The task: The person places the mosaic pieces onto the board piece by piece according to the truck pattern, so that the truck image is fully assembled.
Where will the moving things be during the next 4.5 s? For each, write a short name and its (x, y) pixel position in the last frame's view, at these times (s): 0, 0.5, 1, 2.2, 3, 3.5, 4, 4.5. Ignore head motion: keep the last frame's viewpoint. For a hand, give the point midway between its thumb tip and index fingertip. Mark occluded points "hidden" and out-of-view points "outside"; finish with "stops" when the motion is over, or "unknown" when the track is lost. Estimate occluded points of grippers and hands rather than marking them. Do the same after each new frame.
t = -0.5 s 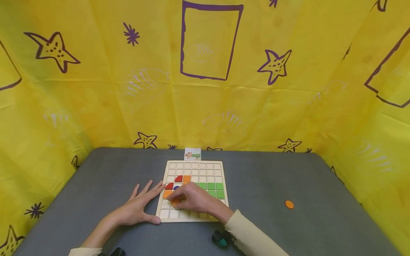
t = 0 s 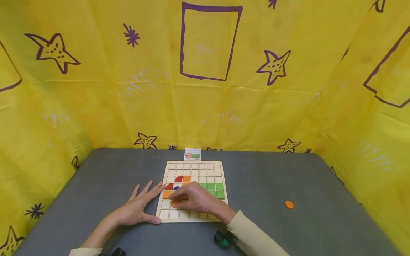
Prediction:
round orange mosaic piece: (289, 204) (289, 204) (289, 204) hidden (289, 205) (288, 204) (268, 197) (235, 196)
right hand: (168, 206) (181, 199) (203, 191) (263, 190) (287, 204) (284, 203) (264, 198) (231, 198)

